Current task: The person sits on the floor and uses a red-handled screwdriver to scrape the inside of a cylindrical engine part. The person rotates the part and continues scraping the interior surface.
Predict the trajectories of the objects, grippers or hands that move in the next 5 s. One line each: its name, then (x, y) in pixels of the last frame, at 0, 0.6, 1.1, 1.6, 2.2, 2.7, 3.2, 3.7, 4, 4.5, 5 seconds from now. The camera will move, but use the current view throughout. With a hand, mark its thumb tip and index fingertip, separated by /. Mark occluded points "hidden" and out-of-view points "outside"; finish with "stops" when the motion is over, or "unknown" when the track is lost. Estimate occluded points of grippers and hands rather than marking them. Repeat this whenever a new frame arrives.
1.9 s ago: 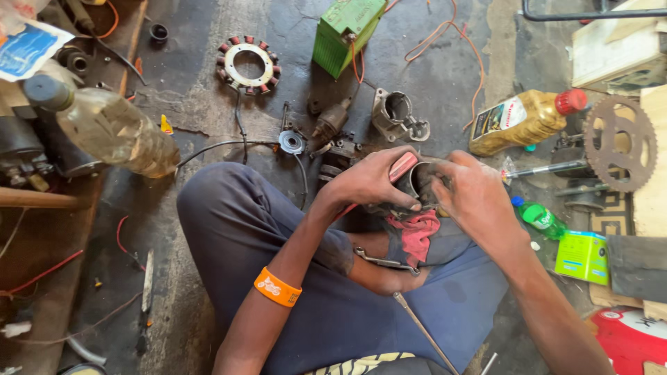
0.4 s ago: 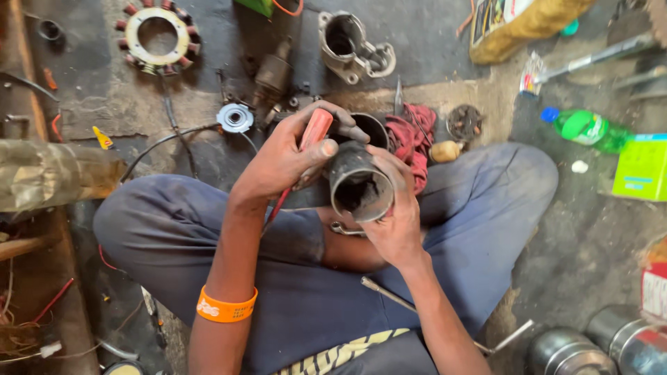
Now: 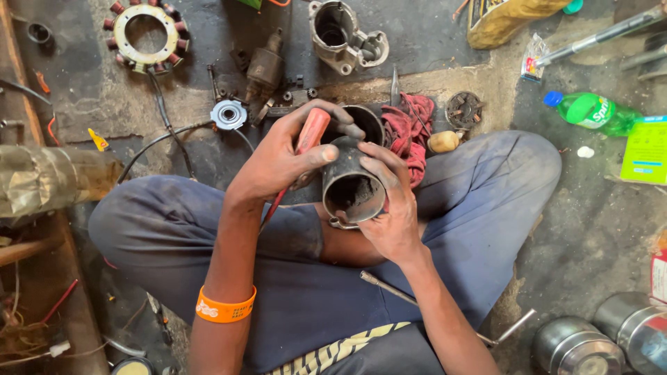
red-handled screwdriver: (293, 167) (292, 224) (322, 172) (453, 228) (549, 254) (497, 231) (529, 268) (510, 222) (477, 209) (464, 233) (450, 235)
dark metal cylindrical housing: (352, 185) (327, 180) (324, 118) (304, 111) (383, 143) (393, 128) (408, 126) (409, 129) (407, 124) (410, 124) (416, 129)
left hand: (341, 153)/(348, 122) (282, 111)/(328, 144) (280, 95)/(302, 79) (296, 90)/(309, 57) (398, 179)/(403, 106) (402, 169)/(395, 91) (406, 168)/(403, 86) (407, 168)/(405, 84) (404, 165)/(407, 86) (409, 163)/(411, 89) (408, 167)/(414, 91)
right hand: (338, 205)/(364, 159) (306, 211)/(333, 186) (332, 182)/(339, 164) (454, 249)/(448, 227) (527, 271)/(539, 237) (520, 244)/(508, 220) (546, 233)/(514, 214) (533, 222)/(522, 205) (506, 225)/(500, 203) (487, 248)/(483, 224) (456, 247)/(450, 232)

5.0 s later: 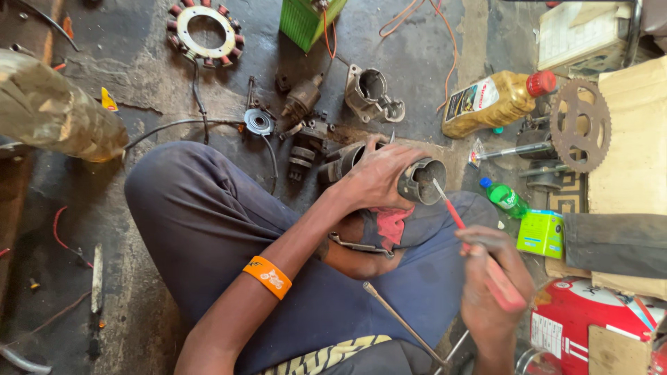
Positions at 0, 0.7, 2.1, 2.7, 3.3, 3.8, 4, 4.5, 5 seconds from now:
red-handled screwdriver: (469, 237) (473, 242) (463, 235) (514, 253) (503, 219) (481, 247) (472, 243) (471, 241) (481, 236)
right hand: (476, 243)/(466, 238) (485, 251)/(469, 247) (470, 235)/(463, 231) (530, 261)/(512, 258) (529, 210)/(509, 217) (493, 253)/(481, 250) (487, 249)/(475, 243) (478, 248)/(477, 239) (487, 253)/(477, 232)

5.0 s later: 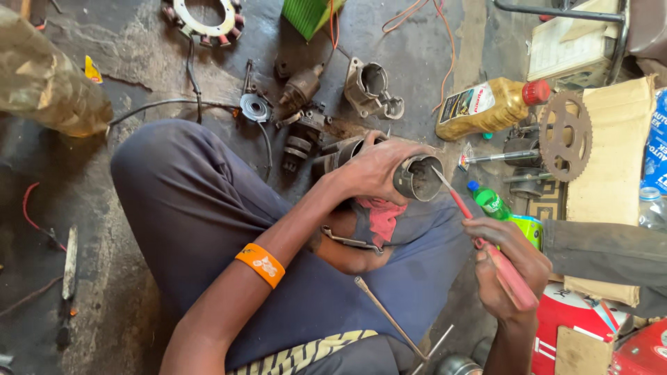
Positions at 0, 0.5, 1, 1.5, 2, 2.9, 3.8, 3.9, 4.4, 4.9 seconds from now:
red-handled screwdriver: (477, 231) (484, 240) (482, 234) (476, 232) (468, 232) (482, 235) (480, 205) (482, 208) (487, 201) (463, 188)
right hand: (482, 247)/(474, 227) (492, 251)/(480, 233) (486, 248)/(478, 231) (480, 249)/(472, 234) (476, 243)/(467, 229) (500, 250)/(485, 230) (487, 202)/(466, 200) (494, 210)/(474, 207) (502, 202)/(483, 198) (470, 195)/(457, 192)

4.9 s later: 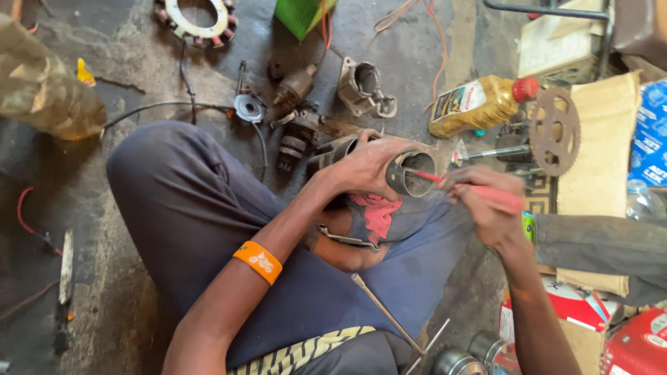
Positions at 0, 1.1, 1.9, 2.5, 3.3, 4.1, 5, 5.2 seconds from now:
red-handled screwdriver: (459, 186) (511, 224) (504, 243) (442, 248) (446, 243) (435, 242) (470, 241) (460, 253)
dark metal cylindrical housing: (411, 174) (416, 181) (416, 185) (418, 181) (418, 181) (415, 184) (415, 188) (414, 190)
left hand: (394, 205)/(422, 152) (402, 204)/(423, 156) (405, 206)/(423, 157) (405, 209)/(424, 157) (410, 204)/(422, 153) (406, 209)/(423, 159) (406, 212)/(421, 163) (403, 214)/(422, 167)
right hand: (466, 193)/(453, 190) (529, 234)/(507, 224) (517, 254)/(499, 247) (442, 263)/(437, 251) (438, 252)/(433, 245) (437, 249)/(429, 241) (472, 250)/(461, 247) (475, 258)/(460, 255)

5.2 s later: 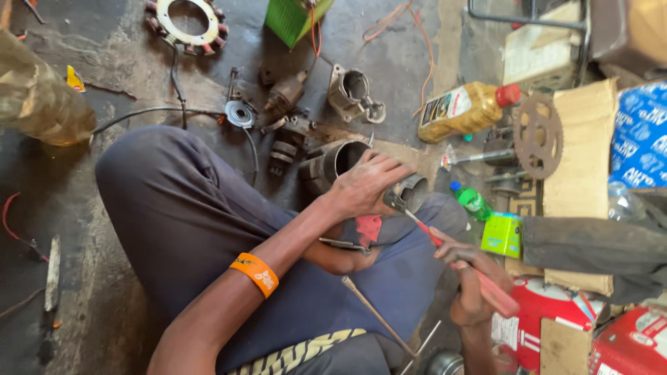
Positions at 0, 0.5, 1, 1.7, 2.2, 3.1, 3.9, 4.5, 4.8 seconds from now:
red-handled screwdriver: (450, 253) (467, 243) (442, 244) (471, 260) (441, 271) (433, 272) (467, 253) (452, 214) (448, 249)
dark metal cylindrical housing: (404, 193) (404, 192) (406, 196) (404, 198) (404, 208) (405, 200) (408, 189) (402, 188) (401, 183)
left hand: (395, 217)/(412, 170) (391, 216)/(414, 170) (387, 213)/(416, 171) (385, 214)/(413, 173) (395, 202)/(418, 185) (396, 201)/(414, 173) (397, 208)/(415, 164) (388, 210)/(409, 160) (391, 204)/(407, 158)
right hand: (464, 258)/(450, 255) (476, 253)/(461, 248) (454, 246)/(440, 243) (495, 272)/(481, 270) (451, 282)/(438, 275) (452, 287)/(439, 285) (484, 257)/(466, 257) (485, 206)/(467, 227) (469, 254)/(465, 277)

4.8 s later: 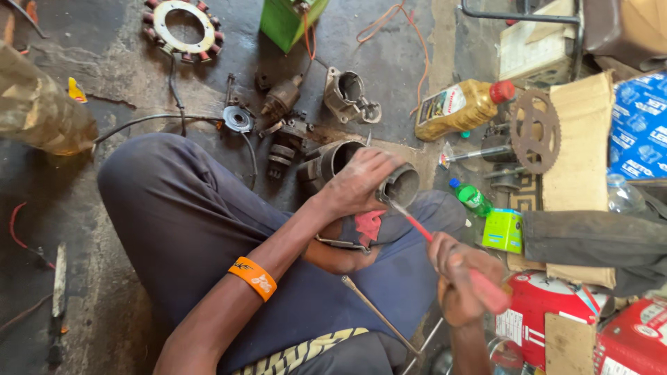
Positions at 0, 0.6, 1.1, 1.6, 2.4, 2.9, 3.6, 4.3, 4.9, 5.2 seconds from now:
red-handled screwdriver: (442, 250) (458, 276) (492, 265) (462, 234) (476, 222) (458, 219) (449, 227) (458, 233) (436, 225) (451, 231)
dark metal cylindrical housing: (396, 185) (389, 170) (389, 169) (385, 180) (383, 174) (392, 184) stops
left hand: (387, 207)/(400, 161) (399, 200)/(394, 144) (401, 209)/(400, 146) (382, 214)/(397, 156) (382, 205)/(398, 157) (384, 215)/(402, 163) (384, 215)/(404, 160) (385, 212)/(399, 160) (386, 216)/(401, 163) (386, 217)/(403, 163)
right hand: (463, 255)/(460, 278) (477, 279)/(459, 267) (502, 306)/(496, 259) (473, 258)/(472, 233) (469, 234)/(474, 210) (463, 236)/(460, 217) (457, 247)/(460, 224) (467, 257)/(469, 233) (443, 244)/(441, 221) (462, 257)/(462, 232)

